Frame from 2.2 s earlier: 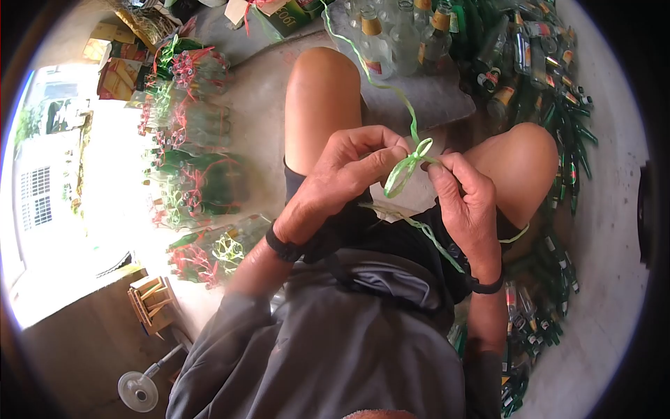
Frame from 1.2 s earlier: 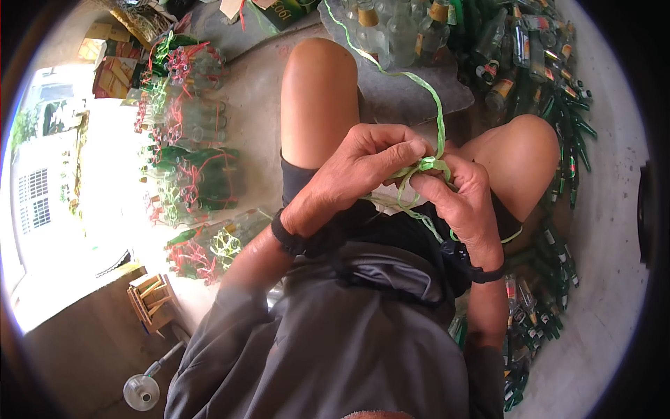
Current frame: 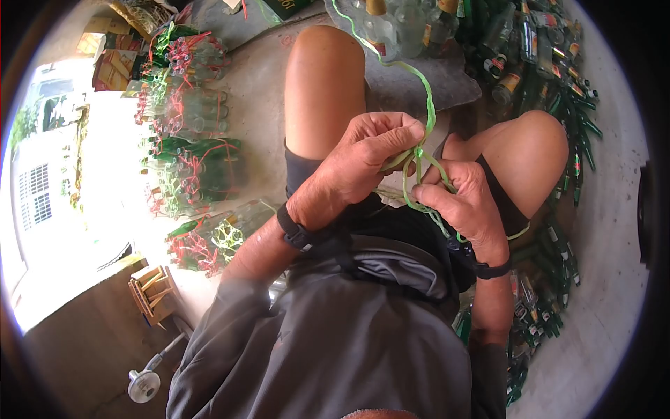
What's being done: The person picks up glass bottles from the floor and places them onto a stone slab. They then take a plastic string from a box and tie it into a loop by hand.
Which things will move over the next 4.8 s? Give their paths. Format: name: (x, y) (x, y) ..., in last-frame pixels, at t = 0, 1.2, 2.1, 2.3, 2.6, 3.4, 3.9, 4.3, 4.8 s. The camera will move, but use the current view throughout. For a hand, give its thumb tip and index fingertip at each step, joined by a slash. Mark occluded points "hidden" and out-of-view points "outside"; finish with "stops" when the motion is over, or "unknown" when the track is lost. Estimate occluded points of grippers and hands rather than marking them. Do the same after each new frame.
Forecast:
long green plastic string: (419, 153) (422, 164) (417, 130) (421, 126) (426, 137) (437, 153) (429, 151) (422, 151) (414, 151)
left hand: (420, 130)/(420, 148) (422, 128)/(426, 139) (390, 101)/(399, 108) (395, 110)/(408, 112) (408, 130)/(419, 128) (426, 160)/(428, 155) (420, 154)/(423, 154) (413, 149)/(417, 152) (401, 148)/(412, 149)
right hand: (420, 193)/(427, 202) (424, 180)/(431, 185) (440, 183)/(443, 190) (449, 173)/(447, 184) (453, 163)/(446, 155) (451, 156)/(437, 165) (459, 151)/(445, 167) (474, 149)/(461, 167) (529, 150)/(515, 163)

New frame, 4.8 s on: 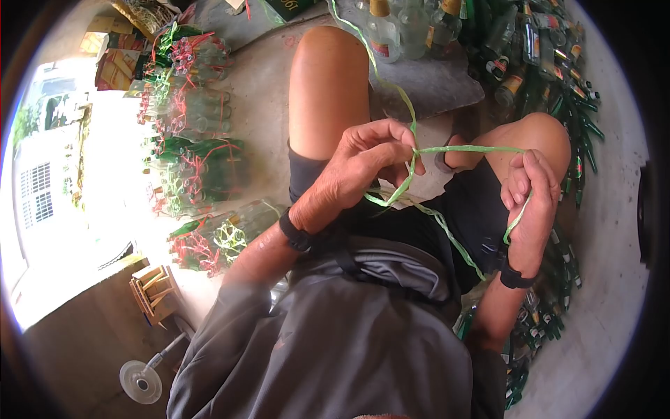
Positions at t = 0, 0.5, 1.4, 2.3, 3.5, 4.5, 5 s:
long green plastic string: (418, 152) (413, 153) (411, 165) (411, 147) (422, 119) (387, 106) (408, 128)
left hand: (405, 149)/(416, 149) (395, 152)/(407, 153) (392, 155)/(401, 156) (390, 148)/(397, 144) (399, 124)/(403, 116) (418, 166)/(417, 156) (393, 131)/(392, 125)
right hand: (531, 151)/(518, 164) (588, 171)/(578, 180) (598, 192)/(590, 194) (603, 210)/(596, 213) (452, 240)/(461, 238) (523, 216)/(512, 225) (607, 250)/(596, 260)

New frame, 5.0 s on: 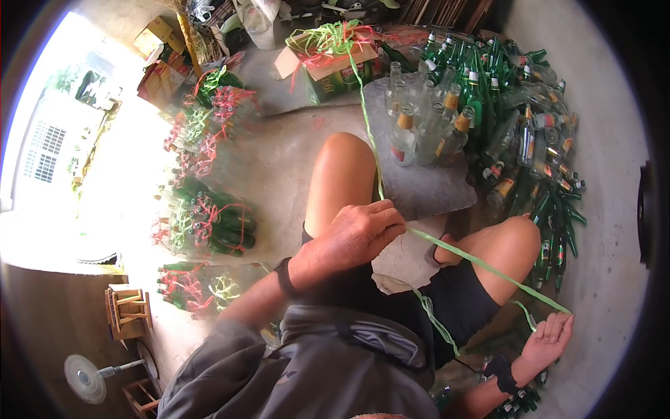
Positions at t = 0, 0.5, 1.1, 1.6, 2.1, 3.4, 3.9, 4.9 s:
long green plastic string: (410, 229) (407, 229) (428, 235) (434, 270) (432, 257) (469, 272) (487, 282) (528, 286)
left hand: (400, 232)/(400, 227) (391, 228)/(390, 223) (433, 281)/(431, 273) (418, 268)/(418, 262) (406, 250)/(404, 244) (415, 254)/(412, 249) (417, 253)/(415, 248) (424, 254)/(424, 251)
right hand: (572, 317)/(561, 327) (577, 334)/(571, 335) (492, 312)/(501, 286) (496, 302)/(495, 312) (581, 328)/(572, 337) (563, 312)/(555, 320) (568, 320)/(560, 326) (557, 303)/(550, 306)

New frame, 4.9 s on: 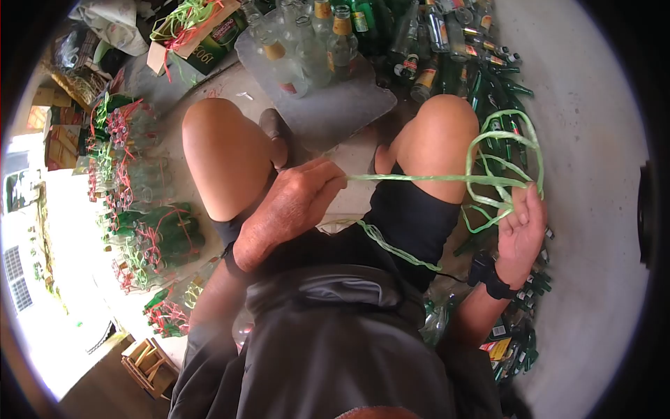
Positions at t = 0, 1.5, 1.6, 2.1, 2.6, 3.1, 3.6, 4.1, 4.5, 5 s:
long green plastic string: (487, 180) (486, 220) (459, 221) (461, 186) stops
folded green plastic string: (377, 235) (387, 251) (387, 251) (390, 245) (382, 221) (379, 192) (380, 174) (384, 171) (380, 164) (355, 138)
left hand: (340, 184)/(339, 181) (362, 237)/(375, 219) (361, 238)/(374, 220) (361, 231)/(367, 225) (368, 207)/(369, 214) (364, 184)/(364, 204) (359, 176)/(366, 196) (358, 184)/(361, 201) (327, 152)/(335, 164) (253, 84)/(264, 92)
right hand: (532, 189)/(525, 195) (479, 229)/(479, 229) (464, 234)/(470, 228) (433, 246)/(436, 236) (421, 232)/(425, 232) (432, 205)/(435, 206) (434, 196)/(437, 198) (433, 194)/(436, 197) (441, 183)/(443, 186) (436, 197)/(436, 199)

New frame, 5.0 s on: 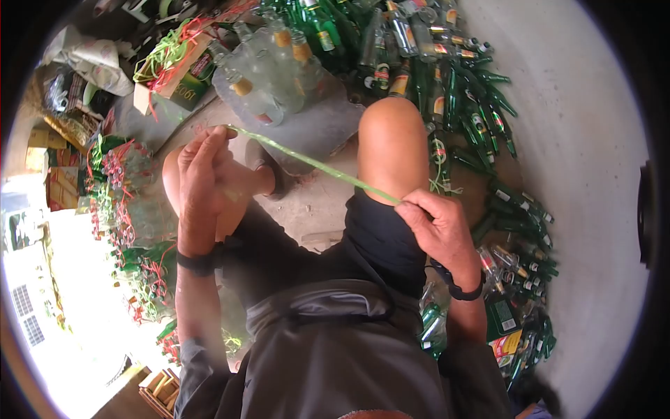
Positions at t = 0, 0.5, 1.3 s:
folded green plastic string: (314, 163) (321, 155) (249, 12)
left hand: (219, 127)/(230, 133) (215, 110)/(223, 114) (163, 66)/(172, 66)
right hand: (403, 206)/(405, 209) (408, 212)/(411, 213) (387, 42)/(381, 55)

